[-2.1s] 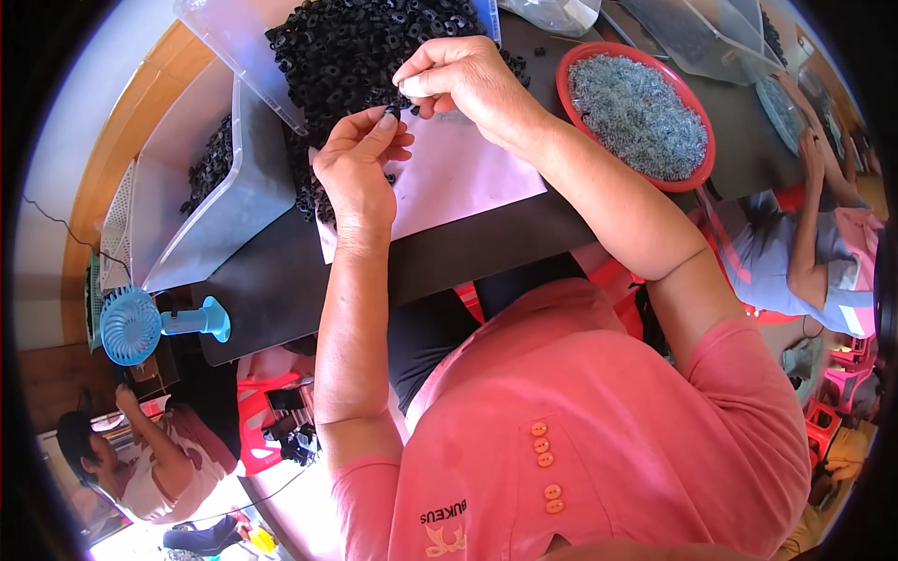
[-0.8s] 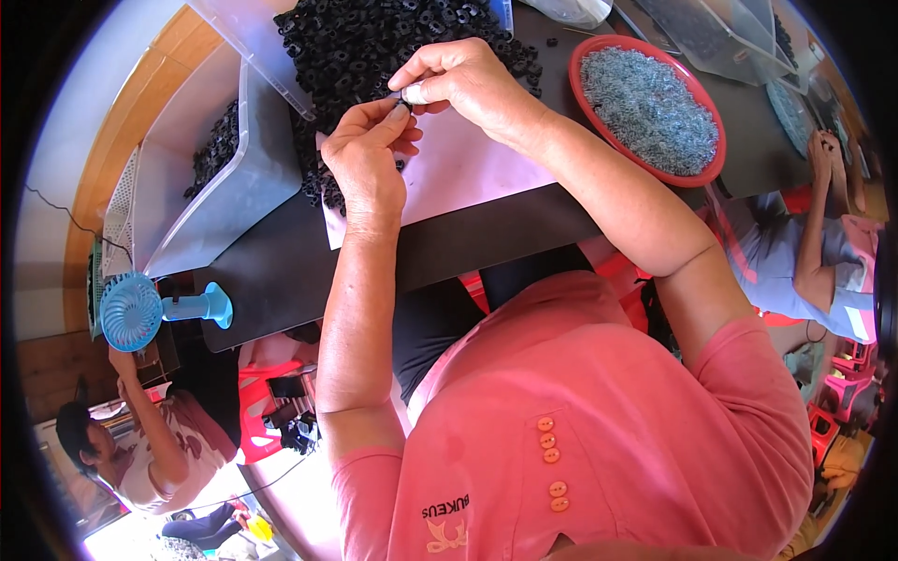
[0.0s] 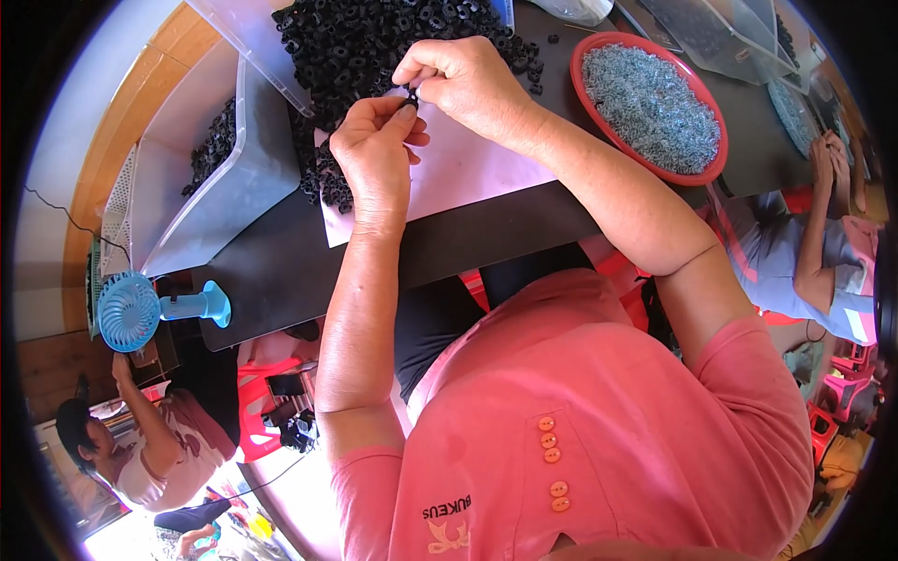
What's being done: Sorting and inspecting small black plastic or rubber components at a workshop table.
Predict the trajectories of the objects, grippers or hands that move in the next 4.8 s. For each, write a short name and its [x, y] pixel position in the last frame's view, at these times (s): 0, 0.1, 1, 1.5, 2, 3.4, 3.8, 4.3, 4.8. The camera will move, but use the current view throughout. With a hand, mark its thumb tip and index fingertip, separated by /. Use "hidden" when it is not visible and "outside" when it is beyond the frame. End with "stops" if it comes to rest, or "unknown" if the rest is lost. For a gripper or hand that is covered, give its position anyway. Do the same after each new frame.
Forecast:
small black plastic ring piece: [411, 101] [411, 101] [393, 95] [404, 97] hidden hidden hidden hidden hidden
left hand: [407, 106]/[409, 106] [409, 107]/[408, 107] [386, 101]/[391, 100] [396, 98]/[406, 104] [258, 79]/[255, 79] [455, 116]/[443, 105] [462, 120]/[450, 111] [457, 102]/[451, 99] [407, 74]/[406, 74]
right hand: [423, 85]/[403, 82] [421, 86]/[401, 81] [419, 97]/[376, 64] [413, 106]/[417, 93] [409, 66]/[408, 35] [444, 19]/[442, 13] [440, 24]/[439, 17] [450, 36]/[447, 30] [428, 75]/[423, 73]

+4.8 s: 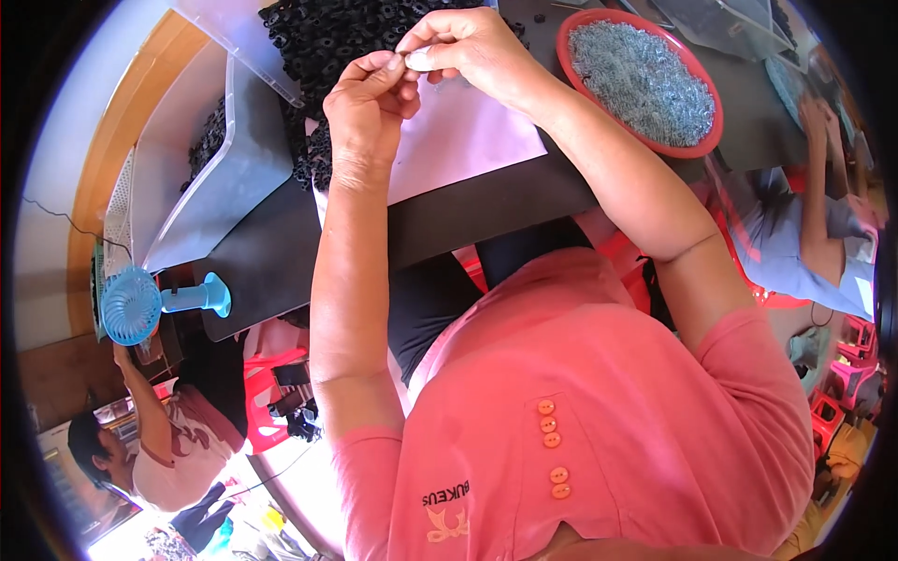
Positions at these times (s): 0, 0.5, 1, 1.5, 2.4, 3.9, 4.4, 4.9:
small black plastic ring piece: hidden hidden hidden hidden [401, 102] [384, 71] [370, 73] [402, 73]
left hand: [391, 58]/[391, 58] [374, 58]/[370, 50] [369, 101]/[366, 87] [377, 114]/[373, 100] [394, 108]/[393, 96] [371, 74]/[378, 72] [364, 74]/[368, 75] [400, 79]/[396, 76]
right hand: [411, 57]/[406, 56] [400, 51]/[399, 54] [417, 33]/[415, 36] [413, 48]/[412, 51] [415, 39]/[414, 42] [400, 70]/[392, 66] [415, 96]/[405, 92] [413, 57]/[407, 55]

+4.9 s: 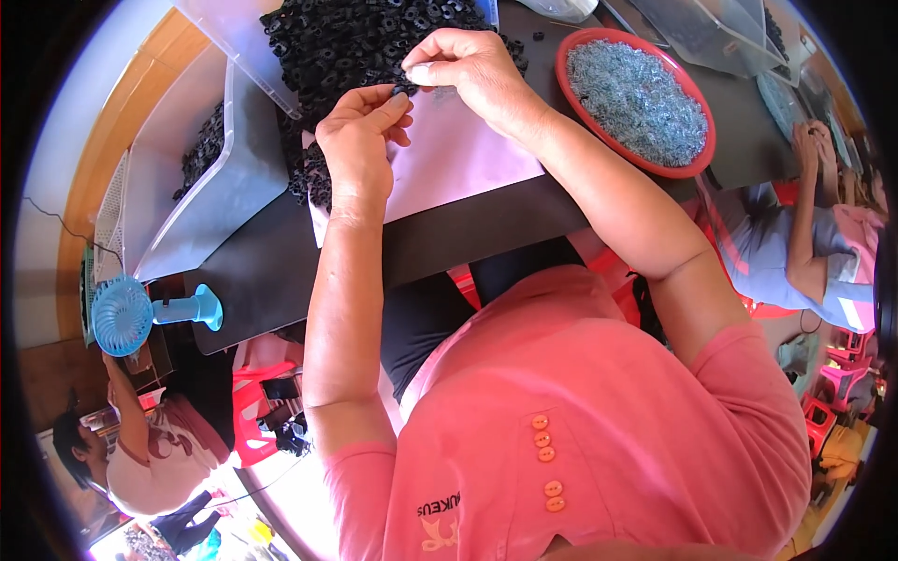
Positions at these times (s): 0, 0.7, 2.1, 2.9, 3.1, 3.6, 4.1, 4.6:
small black plastic ring piece: [403, 90] [405, 94] [417, 98] [412, 105] [413, 99] [412, 106] [418, 96] [426, 97]
left hand: [401, 95]/[397, 92] [407, 98]/[403, 96] [417, 105]/[414, 104] [417, 108]/[412, 106] [418, 107]/[412, 107] [416, 107]/[410, 103] [415, 103]/[414, 97] [418, 100]/[421, 96]
right hand: [415, 74]/[409, 71] [411, 81]/[406, 80] [426, 83]/[410, 77] [407, 109]/[409, 99] [429, 86]/[418, 78] [425, 93]/[409, 92] [431, 74]/[423, 63] [431, 72]/[428, 62]

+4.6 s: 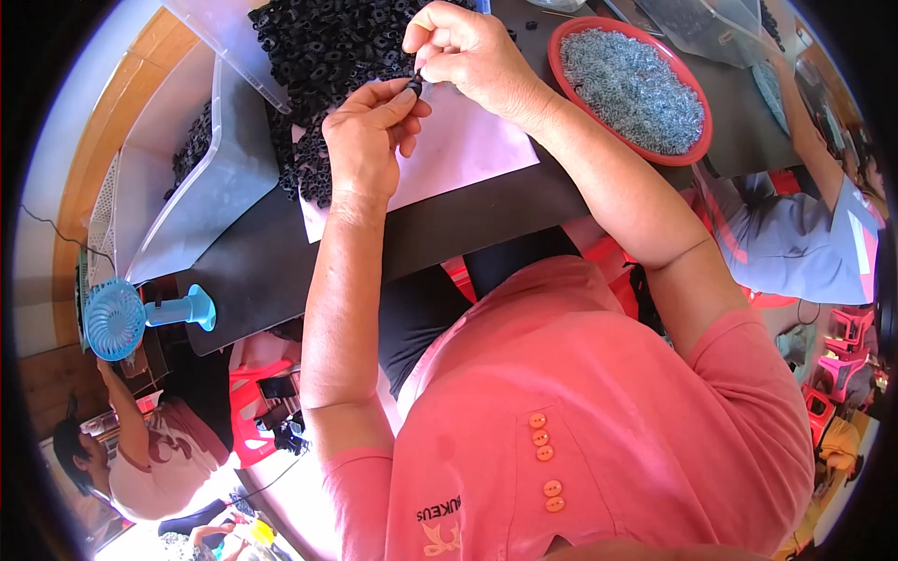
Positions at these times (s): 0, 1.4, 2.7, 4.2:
right hand: [421, 61]/[417, 52] [416, 71]/[409, 66] [417, 77]/[401, 72] [413, 72]/[402, 69]

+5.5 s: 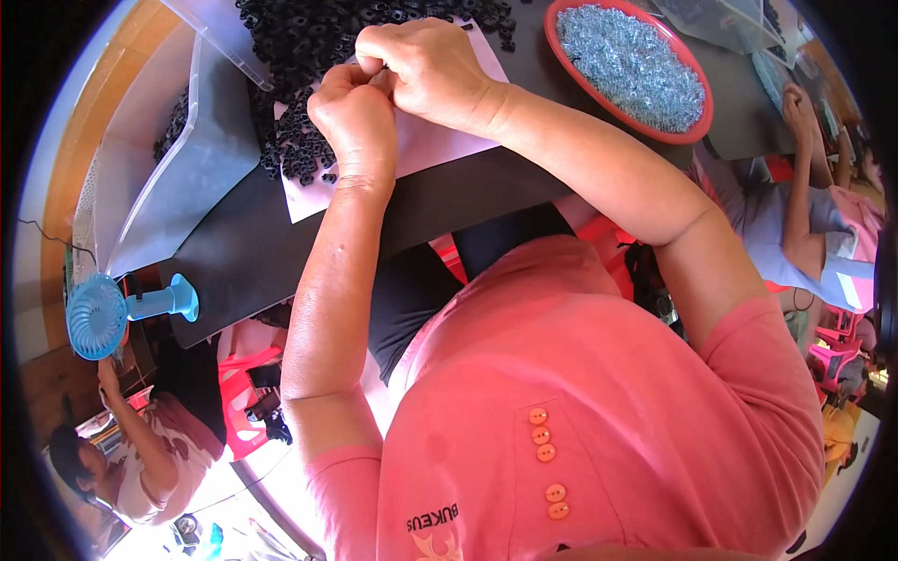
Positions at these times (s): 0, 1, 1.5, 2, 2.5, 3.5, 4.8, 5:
small black plastic ring piece: [382, 76] [381, 55] [379, 63] [370, 54] [385, 66] hidden hidden hidden
left hand: [381, 69]/[379, 69] [373, 59]/[377, 59] [373, 61]/[377, 68] [362, 60]/[374, 62] [373, 61]/[381, 69] [384, 62]/[405, 44] [391, 88]/[383, 88] [395, 80]/[382, 82]
right hand: [379, 70]/[380, 65] [392, 67]/[384, 40] [378, 84]/[387, 63] [380, 76]/[374, 44] [385, 82]/[392, 64] outside [402, 40]/[399, 30] [394, 65]/[385, 59]

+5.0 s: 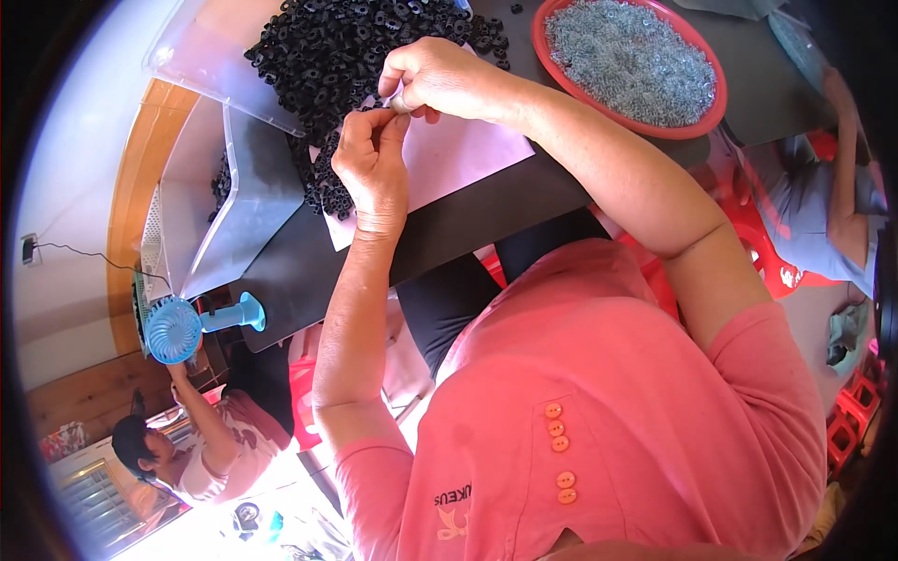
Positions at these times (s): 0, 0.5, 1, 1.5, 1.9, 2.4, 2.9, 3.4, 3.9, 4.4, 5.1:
small black plastic ring piece: hidden hidden hidden hidden hidden [383, 105] [380, 109] [404, 106] [327, 108] [337, 106] [325, 113]
left hand: [403, 118]/[392, 122] [393, 109]/[401, 116] [402, 156]/[391, 153] [344, 165]/[334, 161] [348, 145]/[335, 142] [367, 103]/[381, 97] [362, 103]/[375, 98] [387, 107]/[402, 101] [317, 113]/[327, 105] [326, 111]/[338, 104] [316, 120]/[322, 111]
right hand: [399, 105]/[391, 99] [398, 91]/[387, 86] [410, 79]/[400, 74] [409, 87]/[397, 86] [410, 90]/[400, 90] [397, 91]/[384, 82] [388, 103]/[372, 96] [397, 85]/[374, 83] [416, 75]/[401, 74] [406, 86]/[389, 92] [355, 157]/[341, 153]

